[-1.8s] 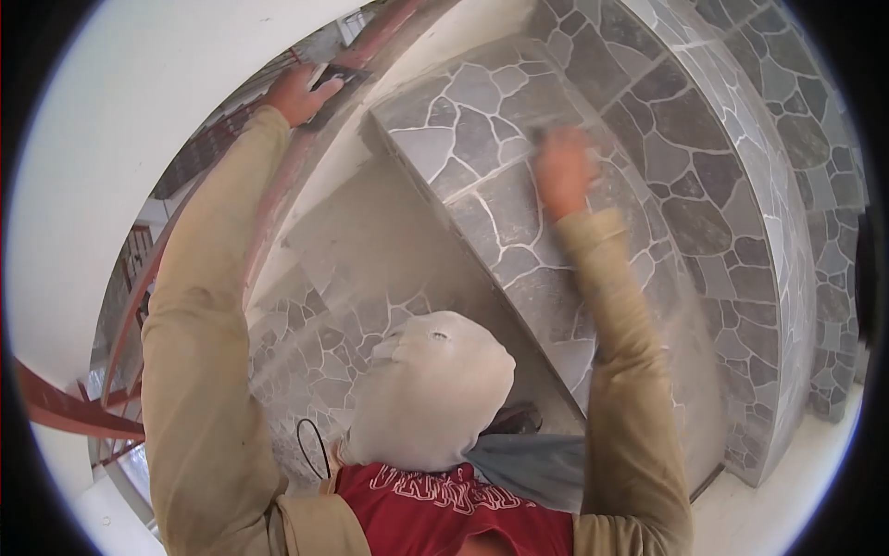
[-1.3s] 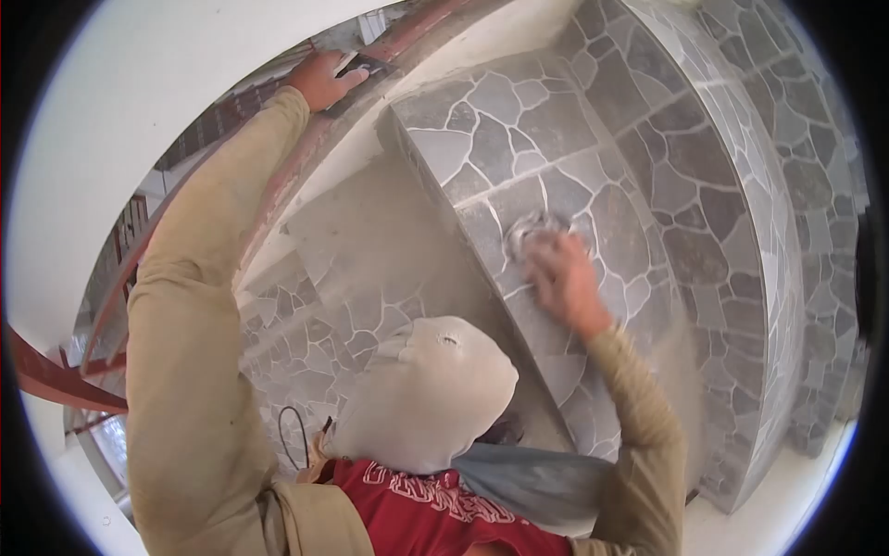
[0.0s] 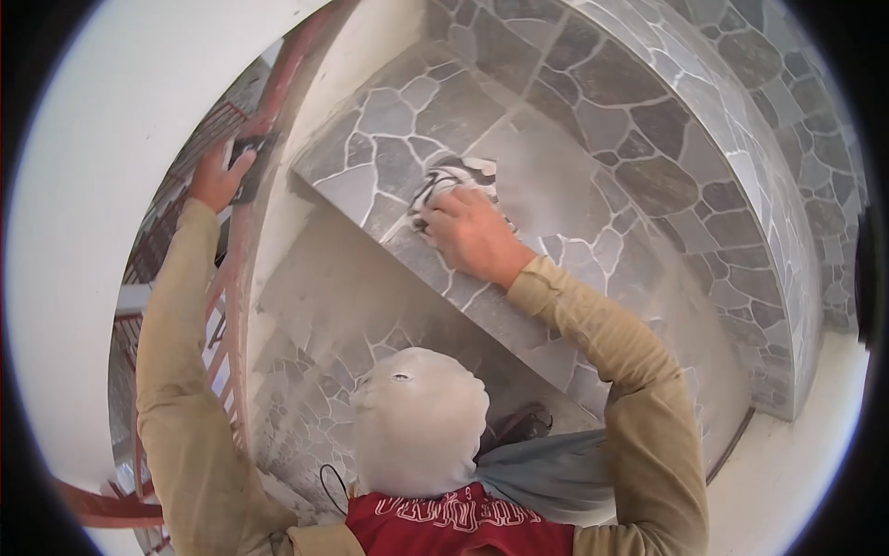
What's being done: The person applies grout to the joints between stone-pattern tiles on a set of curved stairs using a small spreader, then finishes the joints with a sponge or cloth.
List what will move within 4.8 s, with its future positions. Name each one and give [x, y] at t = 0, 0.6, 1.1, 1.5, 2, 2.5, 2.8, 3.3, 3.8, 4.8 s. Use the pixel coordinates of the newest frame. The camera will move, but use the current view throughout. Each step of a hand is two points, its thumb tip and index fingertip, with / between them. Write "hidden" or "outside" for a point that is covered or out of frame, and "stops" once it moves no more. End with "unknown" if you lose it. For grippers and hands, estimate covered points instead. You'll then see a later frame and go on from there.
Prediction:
black-and-white striped cloth: [456, 192] [497, 117] [463, 164] [494, 130] [426, 181] [315, 326] [487, 125] [441, 61] [605, 191] [286, 174]
right hand: [451, 210]/[442, 198] [493, 148]/[490, 139] [486, 155]/[479, 134] [483, 169]/[472, 153] [456, 180]/[447, 160] [350, 289]/[329, 270] [479, 149]/[471, 124] [439, 78]/[430, 64] [607, 204]/[597, 179] [318, 177]/[290, 166]

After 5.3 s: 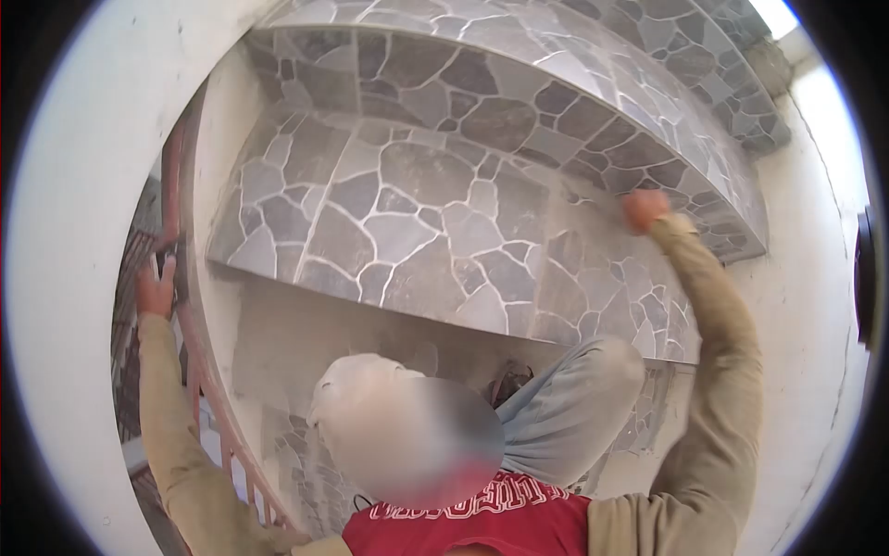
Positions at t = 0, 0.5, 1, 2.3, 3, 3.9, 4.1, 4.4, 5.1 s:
black-and-white striped cloth: [628, 208] [275, 227] [521, 224] [457, 270] [514, 188] [417, 139] [497, 170] [338, 129] [316, 122]
flat metal spreader with white grip: [165, 270] [173, 268] [174, 263] [432, 202] [713, 240] [729, 348] [735, 336] [729, 370] [446, 168]
left hand: [168, 258]/[160, 252] [170, 256]/[159, 253] [171, 252]/[158, 253] [401, 185]/[419, 179] [515, 208]/[522, 177] [437, 155]/[422, 142] [466, 166]/[474, 154] [362, 149]/[353, 133] [303, 126]/[299, 112]
right hand: [619, 204]/[616, 204] [302, 238]/[285, 236] [550, 219]/[525, 219] [457, 230]/[444, 213] [728, 269]/[731, 260] [745, 366]/[747, 360] [748, 358]/[750, 352] [745, 384]/[747, 375] [460, 185]/[452, 163]

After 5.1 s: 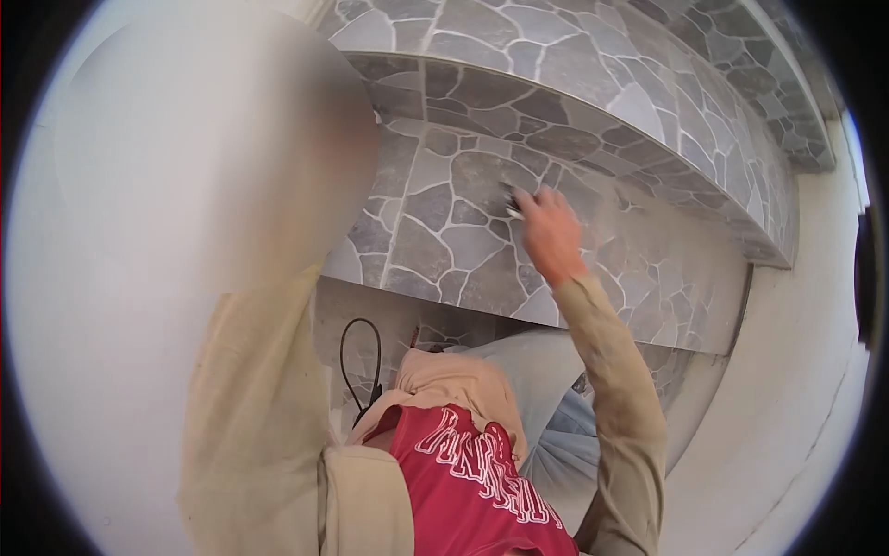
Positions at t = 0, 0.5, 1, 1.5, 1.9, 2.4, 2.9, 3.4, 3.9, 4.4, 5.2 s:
black-and-white striped cloth: [379, 129] [362, 125] [361, 124] [362, 122] [364, 123] [359, 121] [536, 169] [349, 113] [522, 166] [354, 126] [356, 126]
flat metal spreader with white grip: [520, 203] [450, 150] [449, 146] [452, 141] [448, 161] [435, 157] [688, 303] [713, 397] [710, 366] [489, 197] [489, 161]
left hand: [364, 134]/[358, 118] [366, 130]/[355, 117] [366, 132]/[355, 117] [366, 133]/[355, 118] [365, 131]/[355, 115] [367, 131]/[356, 114] [535, 189]/[536, 185] [378, 128]/[372, 118] [507, 181]/[524, 166] [365, 132]/[352, 115] [365, 133]/[352, 116]
right hand: [532, 221]/[525, 198] [454, 161]/[450, 147] [443, 159]/[441, 144] [438, 156]/[441, 144] [434, 161]/[434, 151] [426, 157]/[430, 147] [687, 316]/[688, 294] [715, 399]/[723, 390] [712, 368]/[724, 356] [481, 202]/[479, 187] [476, 164]/[474, 154]

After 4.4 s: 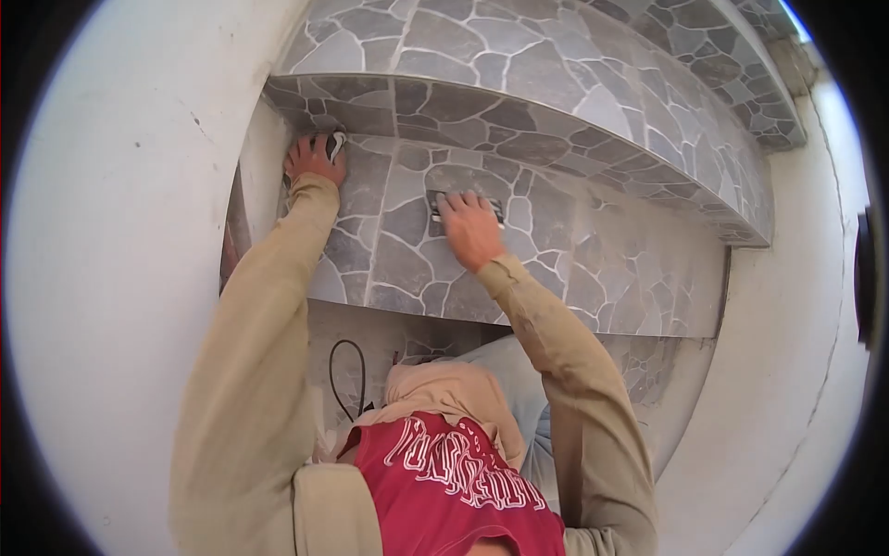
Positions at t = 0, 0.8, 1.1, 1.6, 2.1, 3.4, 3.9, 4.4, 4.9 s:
black-and-white striped cloth: [328, 147] [329, 147] [329, 147] [328, 147] [330, 143] [329, 146] [328, 145] [328, 139] [552, 208]
flat metal spreader with white grip: [464, 208] [461, 173] [467, 161] [451, 161] [438, 154] [467, 138] [458, 137] [474, 171] [694, 327]
left hand: [338, 153]/[324, 137] [339, 154]/[325, 137] [339, 155]/[325, 138] [339, 154]/[325, 137] [339, 155]/[325, 136] [339, 157]/[325, 139] [338, 156]/[325, 139] [339, 146]/[324, 132] [531, 205]/[548, 201]
right hand: [456, 213]/[453, 200] [449, 177]/[446, 167] [447, 176]/[445, 163] [438, 165]/[438, 152] [421, 165]/[425, 154] [453, 152]/[452, 148] [445, 155]/[444, 154] [490, 183]/[479, 172] [691, 338]/[697, 328]

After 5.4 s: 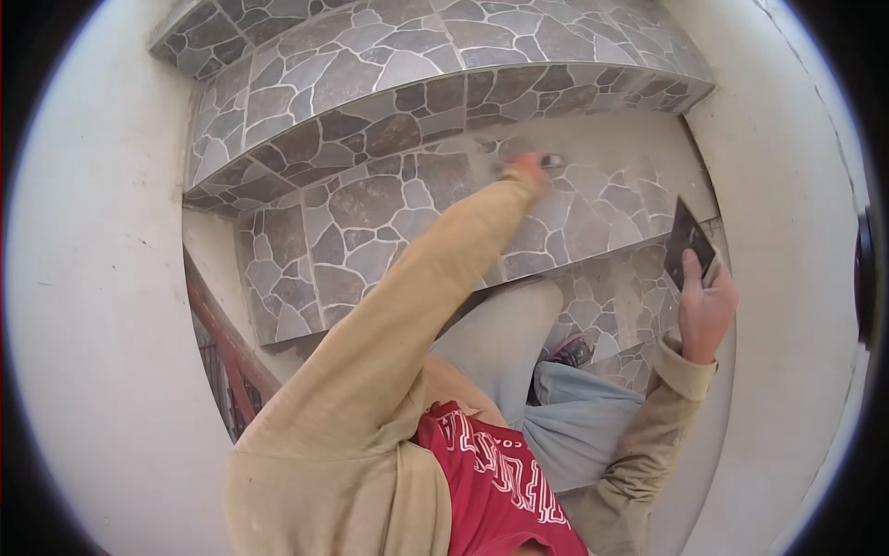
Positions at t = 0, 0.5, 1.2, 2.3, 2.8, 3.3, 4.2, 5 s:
black-and-white striped cloth: [542, 164] [349, 284] [304, 224] [461, 212] [426, 201] [586, 249] [348, 189] [361, 179]
flat metal spreader with white grip: [689, 246] [721, 286] [747, 321] [730, 303] [740, 322] [745, 313] [746, 300] [742, 311]
left hand: [526, 166]/[530, 148] [372, 275]/[353, 263] [320, 208]/[306, 208] [484, 225]/[474, 207] [438, 218]/[445, 188] [581, 281]/[610, 259] [376, 181]/[356, 177] [382, 173]/[372, 166]
right hand: [690, 254]/[697, 247] [730, 278]/[729, 278] [759, 317]/[758, 316] [744, 294]/[745, 293] [754, 312]/[754, 315] [756, 304]/[753, 306] [760, 296]/[759, 294] [755, 305]/[754, 305]

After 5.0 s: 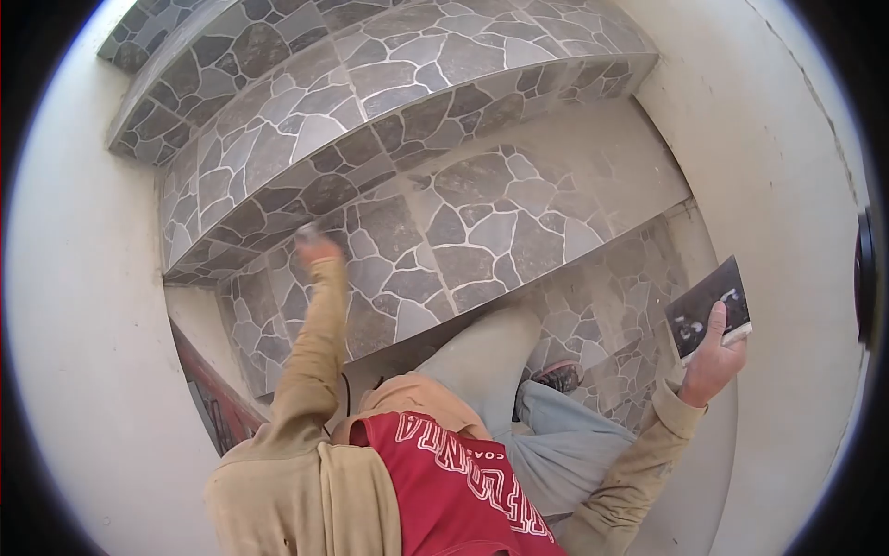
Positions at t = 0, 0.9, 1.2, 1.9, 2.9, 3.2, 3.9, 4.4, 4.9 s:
black-and-white striped cloth: [310, 236] [284, 250] [410, 185] [301, 247] [312, 244] stops
flat metal spreader with white grip: [708, 311] [691, 298] [676, 294] [466, 316] [401, 305] [396, 272] [390, 230] [403, 208] [406, 199]
left hand: [328, 227]/[318, 222] [293, 249]/[278, 240] [432, 191]/[423, 178] [303, 259]/[300, 240] [310, 256]/[312, 237] stops
right hand: [723, 303]/[724, 300] [706, 292]/[709, 289] [688, 285]/[691, 284] [465, 322]/[463, 305] [404, 300]/[409, 291] [401, 276]/[405, 271] [385, 233]/[395, 230] [384, 218]/[392, 215] [382, 207]/[397, 203]

